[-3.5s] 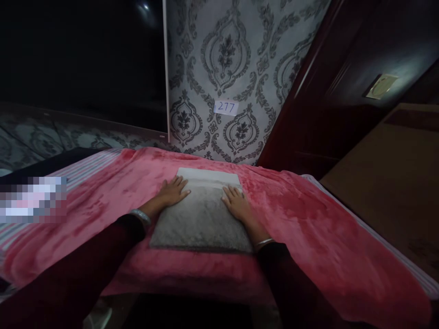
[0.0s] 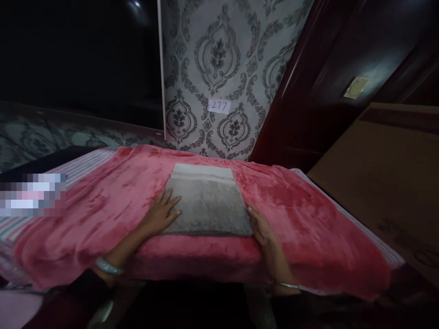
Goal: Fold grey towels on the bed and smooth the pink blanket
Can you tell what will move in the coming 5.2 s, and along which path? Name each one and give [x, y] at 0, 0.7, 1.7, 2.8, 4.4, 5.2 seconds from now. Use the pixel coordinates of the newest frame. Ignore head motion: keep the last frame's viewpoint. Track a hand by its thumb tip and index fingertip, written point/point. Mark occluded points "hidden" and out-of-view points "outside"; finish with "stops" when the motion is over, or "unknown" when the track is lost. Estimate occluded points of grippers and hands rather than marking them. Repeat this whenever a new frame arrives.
folded grey towel with white stripes: [204, 197] [205, 198] [202, 198] [202, 201] [199, 207] [199, 207]
left hand: [179, 211]/[179, 198] [170, 206]/[170, 197] [165, 197]/[162, 187] [204, 193]/[207, 181] [182, 169]/[177, 173] [180, 167]/[173, 171]
right hand: [246, 209]/[240, 201] [244, 217]/[236, 210] [210, 226]/[213, 221] [218, 189]/[218, 180] [231, 175]/[229, 181] [232, 174]/[232, 181]

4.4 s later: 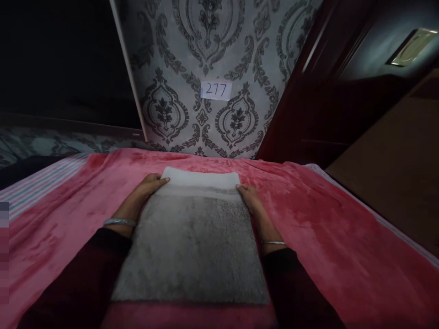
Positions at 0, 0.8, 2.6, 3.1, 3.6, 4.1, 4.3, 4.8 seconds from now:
folded grey towel with white stripes: [197, 228] [198, 229] [196, 229] [195, 229] [198, 224] [202, 218] [202, 222] [202, 226]
left hand: [172, 180]/[167, 183] [168, 178]/[160, 183] [168, 185]/[165, 184] [170, 184]/[168, 185] [161, 195]/[156, 197] [161, 205]/[155, 199] [160, 214]/[154, 199] [150, 230]/[147, 209]

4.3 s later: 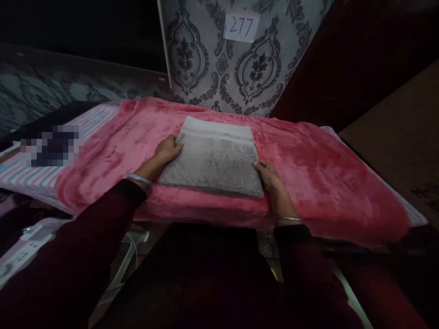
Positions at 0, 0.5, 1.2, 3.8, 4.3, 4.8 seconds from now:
folded grey towel with white stripes: [215, 156] [216, 157] [215, 153] [226, 144] [211, 163] [212, 161]
left hand: [184, 147]/[177, 137] [178, 155]/[173, 142] [211, 185]/[222, 174] [190, 108]/[184, 114] unknown
right hand: [251, 162]/[251, 164] [251, 175]/[254, 164] [256, 176]/[258, 169] [284, 138]/[286, 130] [252, 153]/[255, 150] [251, 147]/[256, 135]

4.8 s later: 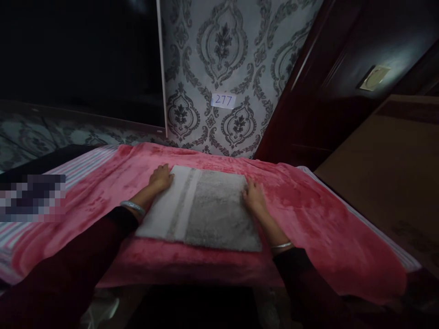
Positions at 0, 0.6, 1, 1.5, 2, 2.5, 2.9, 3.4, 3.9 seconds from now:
left hand: [175, 174]/[171, 166] [202, 182]/[199, 173] [190, 179]/[186, 173] [189, 197]/[187, 183] [182, 205]/[180, 188] [179, 205]/[174, 189] [177, 197]/[176, 188] [191, 180]/[192, 172] [192, 179]/[188, 172]
right hand: [242, 190]/[244, 178] [213, 185]/[214, 179] [230, 187]/[233, 181] [215, 202]/[217, 188] [233, 213]/[238, 200] [236, 215]/[241, 202] [236, 212]/[240, 199] [196, 183]/[196, 175] [232, 183]/[234, 177]

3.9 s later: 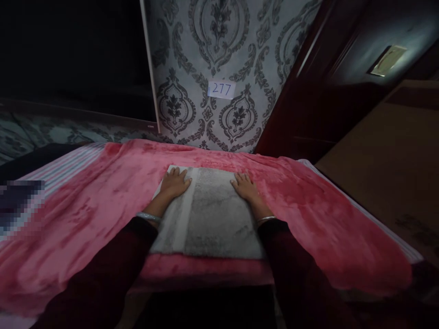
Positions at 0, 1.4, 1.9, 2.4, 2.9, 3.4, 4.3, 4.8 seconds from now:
folded grey towel with white stripes: [205, 208] [205, 208] [205, 210] [203, 210] [217, 229] [214, 228] [212, 224] [210, 225]
left hand: [189, 179]/[185, 171] [166, 210]/[163, 192] [172, 192]/[162, 194] [174, 189]/[166, 191] [178, 225]/[175, 227] [193, 204]/[193, 186] [188, 190]/[185, 179] [202, 180]/[191, 180]
right hand: [232, 181]/[235, 174] [252, 220]/[256, 204] [246, 195]/[241, 196] [244, 194]/[241, 194] [254, 199]/[253, 200] [252, 198]/[251, 199] stops

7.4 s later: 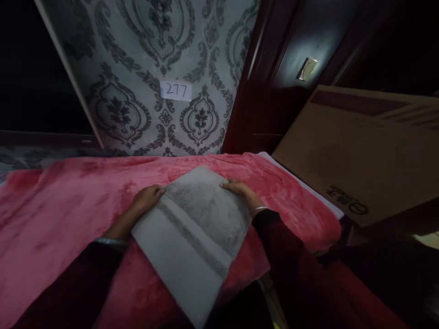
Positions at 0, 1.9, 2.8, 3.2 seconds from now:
folded grey towel with white stripes: [194, 228] hidden outside outside
left hand: [163, 191]/[162, 195] outside outside outside

